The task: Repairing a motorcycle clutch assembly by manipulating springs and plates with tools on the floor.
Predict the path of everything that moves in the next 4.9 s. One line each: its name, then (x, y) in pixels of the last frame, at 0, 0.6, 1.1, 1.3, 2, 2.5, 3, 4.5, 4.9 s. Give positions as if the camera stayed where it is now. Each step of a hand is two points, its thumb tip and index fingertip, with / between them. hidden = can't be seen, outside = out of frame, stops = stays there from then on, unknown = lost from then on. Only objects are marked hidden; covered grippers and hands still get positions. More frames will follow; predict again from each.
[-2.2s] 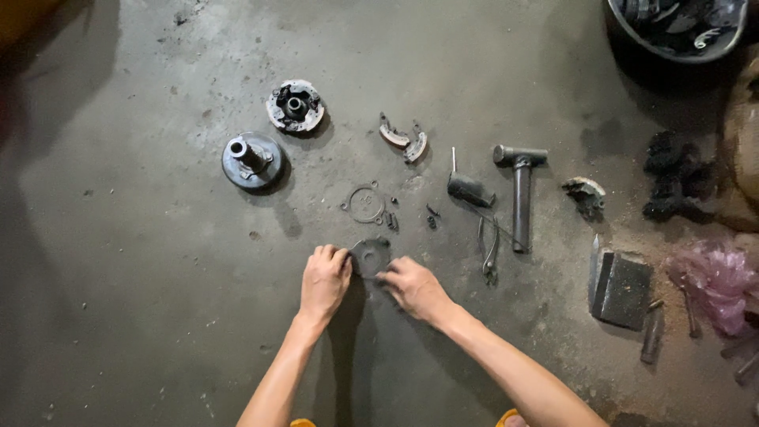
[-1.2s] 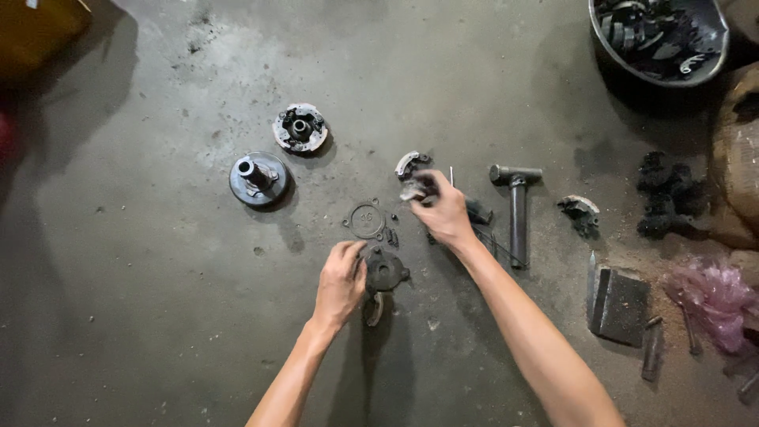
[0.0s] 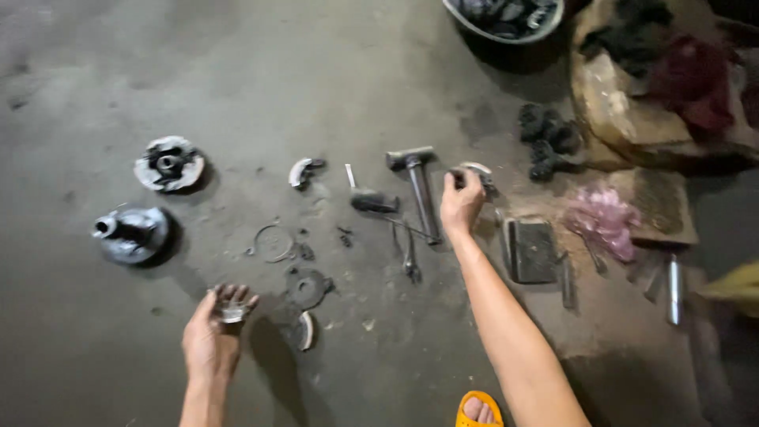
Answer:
curved clutch shoe: (232, 312) (276, 287) (285, 280) (287, 278) (296, 282) (295, 292) (295, 280) (259, 295) (244, 281)
curved clutch shoe: (304, 171) (304, 171) (304, 171) (304, 171) (304, 171) (304, 171) (304, 171) (304, 171) (309, 200)
metal pliers: (407, 253) (434, 253) (294, 261) (313, 252) (305, 262) (313, 283) (389, 255) (377, 257) (377, 257)
left hand: (209, 293)/(219, 287) (260, 274)/(260, 261) (279, 276)/(280, 261) (282, 272)/(284, 258) (298, 287)/(295, 257) (300, 292)/(302, 258) (318, 285)/(289, 257) (270, 307)/(274, 292) (267, 309)/(271, 285)
right hand: (449, 179)/(452, 173) (434, 255)/(446, 252) (312, 265)/(322, 279) (336, 244)/(328, 268) (325, 259)/(326, 279) (326, 269)/(324, 280) (391, 258)/(400, 245) (340, 252)/(340, 249) (310, 161)/(316, 162)

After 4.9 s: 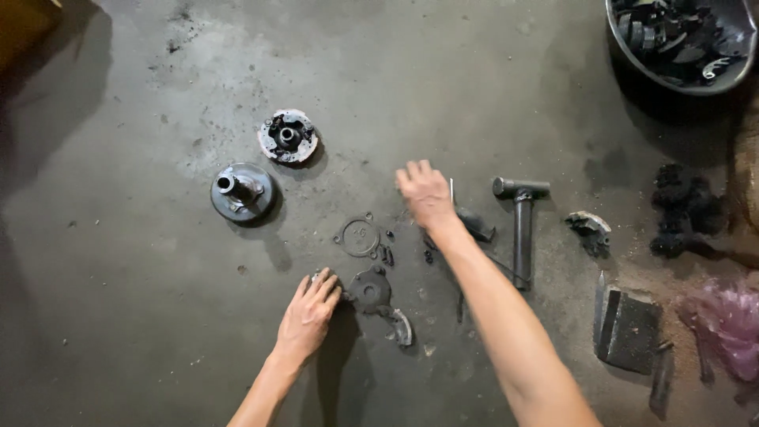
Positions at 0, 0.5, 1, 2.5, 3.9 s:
round dark clutch backing plate: (369, 291) (369, 291) (369, 291) (369, 291) (365, 315)
curved clutch shoe: (319, 279) (316, 304) stops
curved clutch shoe: (404, 214) (408, 265) (395, 273) (407, 305) (407, 305)
left hand: (328, 309)/(337, 287) (374, 273)/(383, 277) (352, 294)/(363, 284) (344, 316)/(320, 275) (362, 325)/(352, 303)
right hand: (405, 175)/(411, 178) (410, 284)/(426, 258) (382, 284)/(384, 271) (423, 267)/(425, 266) (370, 293)/(375, 286)

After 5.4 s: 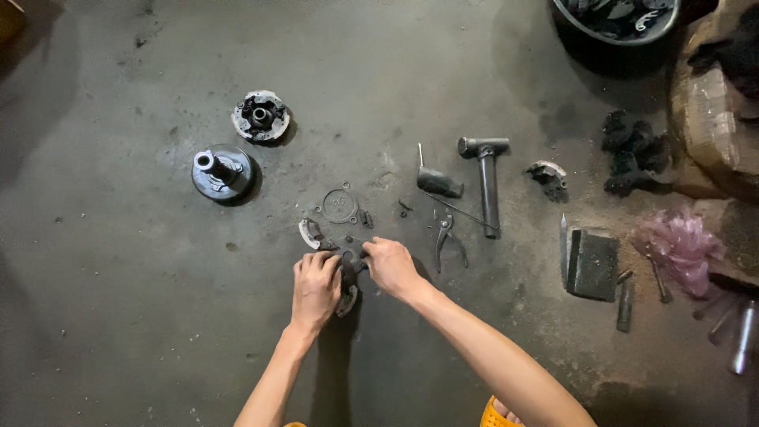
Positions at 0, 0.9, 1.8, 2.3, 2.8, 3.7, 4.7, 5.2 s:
round dark clutch backing plate: (349, 268) (342, 271) (352, 262) (354, 262) (349, 256) (337, 258) (388, 258) (379, 265)
curved clutch shoe: (347, 301) (347, 301) (361, 305) (369, 290) (354, 280) (331, 283) (371, 280) (397, 278)
curved clutch shoe: (311, 234) (311, 234) (342, 236) (328, 240) (330, 234) (320, 244) hidden hidden
curved clutch shoe: (393, 249) (393, 249) (381, 249) (366, 247) (369, 241) hidden (399, 235) (379, 228)
left hand: (338, 270)/(339, 258) (318, 264)/(319, 253) (358, 294)/(337, 228) (373, 301)/(336, 240) (346, 293)/(323, 232) (293, 272)/(283, 245) (398, 288)/(384, 215) (399, 311)/(364, 213)
right hand: (370, 259)/(367, 254) (345, 267)/(350, 260) (386, 256)/(401, 249) (372, 253)/(383, 256) (376, 248)/(383, 257) (332, 296)/(322, 230) (415, 209)/(379, 228) (398, 307)/(382, 216)

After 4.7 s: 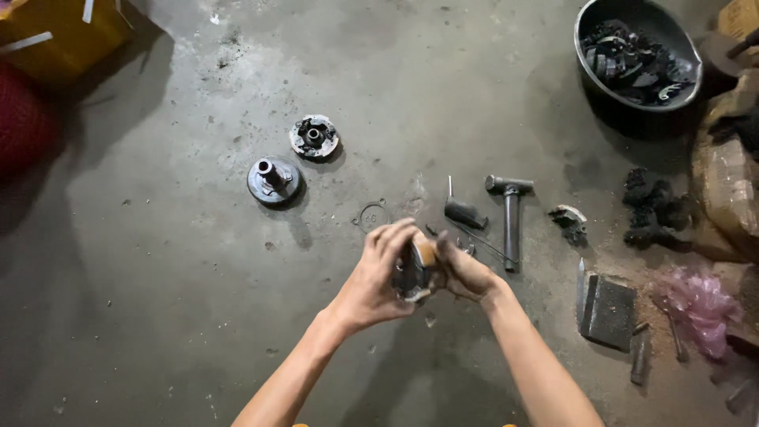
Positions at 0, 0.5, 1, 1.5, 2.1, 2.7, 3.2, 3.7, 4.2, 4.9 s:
round dark clutch backing plate: (412, 272) (403, 276) (404, 280) (404, 278) (437, 273) (362, 266) (375, 265) stops
curved clutch shoe: (393, 289) (418, 288) (423, 302) (415, 296) (427, 300) hidden hidden (369, 285) stops
curved clutch shoe: hidden hidden hidden hidden (420, 246) (387, 244) (367, 243) stops
curved clutch shoe: (425, 250) (408, 241) (414, 252) (407, 253) (468, 269) (420, 266) (391, 265) stops
metal pliers: (466, 249) (466, 249) (466, 249) (466, 249) (466, 249) (466, 249) (466, 249) (476, 248) (489, 222) (447, 243)
small dark coil spring: (404, 236) (404, 236) (404, 236) (404, 236) (404, 236) (404, 236) (409, 235) (387, 250) (372, 250) (365, 250)
left hand: (418, 297)/(415, 226) (416, 317)/(396, 226) (420, 315)/(407, 232) (416, 319)/(399, 237) (433, 314)/(413, 236) (356, 280)/(352, 250) (373, 294)/(368, 241) (388, 265)/(389, 252) (365, 256)/(365, 247) (362, 253)/(362, 243)
right hand: (442, 231)/(407, 246) (415, 314)/(412, 234) (434, 231)/(423, 214) (413, 315)/(409, 238) (478, 255)/(476, 277) (369, 291)/(357, 247) (409, 242)/(415, 244) (465, 249)/(475, 252) (464, 237)/(464, 242) (443, 255)/(428, 265)

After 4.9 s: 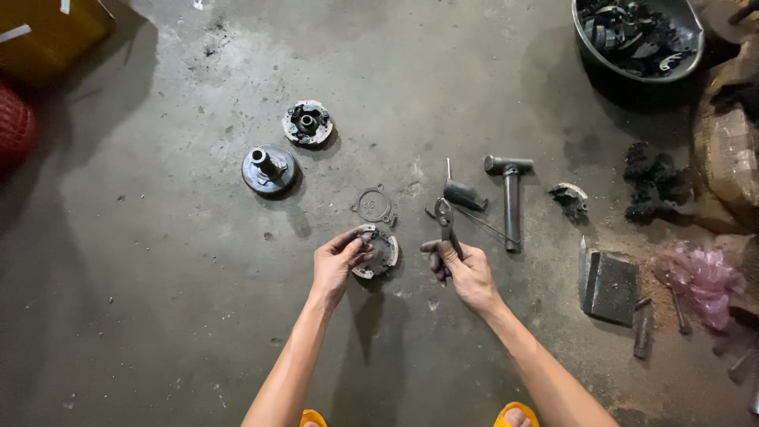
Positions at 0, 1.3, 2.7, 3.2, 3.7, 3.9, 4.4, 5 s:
metal pliers: (446, 228) (393, 263) stops
left hand: (360, 241)/(359, 230) (370, 256)/(381, 247) (370, 256)/(385, 248) (373, 250)/(388, 234) (365, 246)/(371, 234) (362, 239)/(357, 235) (372, 254)/(374, 242) (371, 261)/(381, 252)
right hand: (442, 238)/(427, 249) (396, 279)/(406, 301) (393, 292)/(396, 292) (397, 280)/(401, 296) (395, 283)/(405, 305) (392, 277)/(403, 300) stops

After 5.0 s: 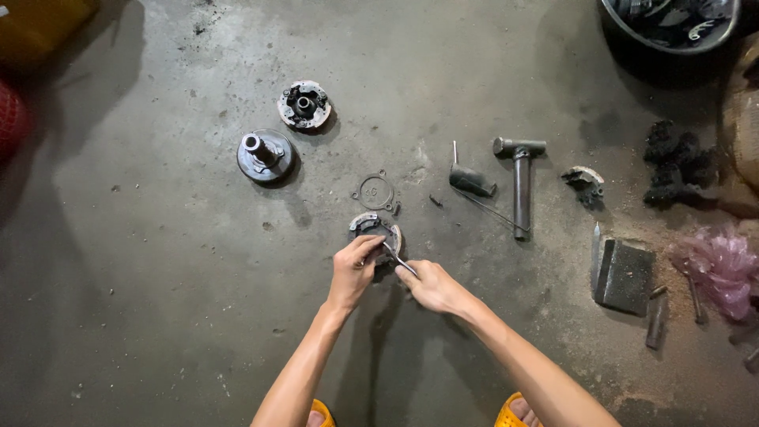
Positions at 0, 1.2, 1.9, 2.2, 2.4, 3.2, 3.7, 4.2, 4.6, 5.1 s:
metal pliers: (398, 260) (415, 250) (445, 235) (430, 241) (411, 248) (408, 252) (411, 255) (411, 257) (416, 257) (409, 255)
small dark coil spring: (395, 209) (395, 209) (386, 200) (383, 197) (385, 210) hidden hidden hidden hidden hidden
left hand: (375, 251)/(385, 242) (400, 232)/(410, 225) (391, 211)/(385, 203) (389, 207)/(388, 193) (388, 220)/(382, 205) (389, 237)/(395, 230) (396, 240)/(404, 234) (395, 237)/(407, 235) (368, 239)/(377, 221) (377, 229)/(375, 221)
right hand: (401, 270)/(406, 292) (409, 265)/(418, 284) (437, 244)/(433, 267) (430, 251)/(433, 275) (408, 256)/(419, 282) (409, 262)/(425, 284) (402, 284)/(411, 287) (402, 276)/(410, 286) (422, 274)/(427, 292) (409, 267)/(415, 289)

